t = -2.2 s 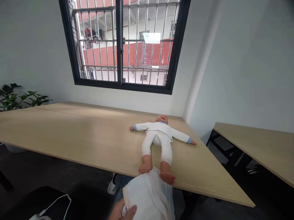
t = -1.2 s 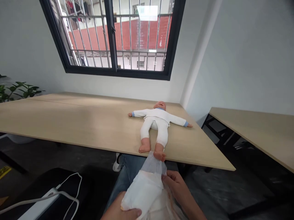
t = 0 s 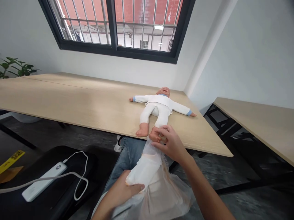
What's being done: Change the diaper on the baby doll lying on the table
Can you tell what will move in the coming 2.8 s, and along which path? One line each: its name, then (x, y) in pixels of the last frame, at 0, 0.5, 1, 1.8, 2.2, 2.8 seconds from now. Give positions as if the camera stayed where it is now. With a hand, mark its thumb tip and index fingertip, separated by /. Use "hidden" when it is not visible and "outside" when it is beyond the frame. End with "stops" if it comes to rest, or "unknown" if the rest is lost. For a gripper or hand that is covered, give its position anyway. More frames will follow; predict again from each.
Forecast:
white disposable diaper: (154, 182) (153, 175) (153, 168) (155, 174) (165, 179) (155, 173)
left hand: (142, 186)/(140, 184) (141, 183)/(141, 177) (140, 175)/(138, 174) (140, 183)/(140, 170) (150, 186)/(150, 181) (154, 158)/(149, 160)
right hand: (155, 141)/(155, 132) (158, 137)/(153, 132) (167, 118)/(167, 113) (155, 130)/(151, 124) (200, 201)/(177, 152) (171, 158)/(167, 145)

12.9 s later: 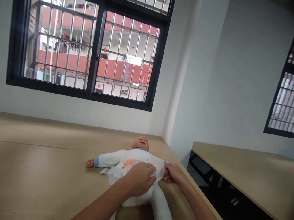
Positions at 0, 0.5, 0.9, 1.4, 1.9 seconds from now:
left hand: (155, 179)/(153, 179) (155, 184)/(157, 186) (155, 185)/(158, 186) (157, 178)/(156, 183) (156, 181)/(156, 187)
right hand: (163, 164)/(163, 172) (163, 175)/(164, 178) (163, 177)/(164, 176) (164, 178)/(164, 171) (161, 172)/(164, 167)

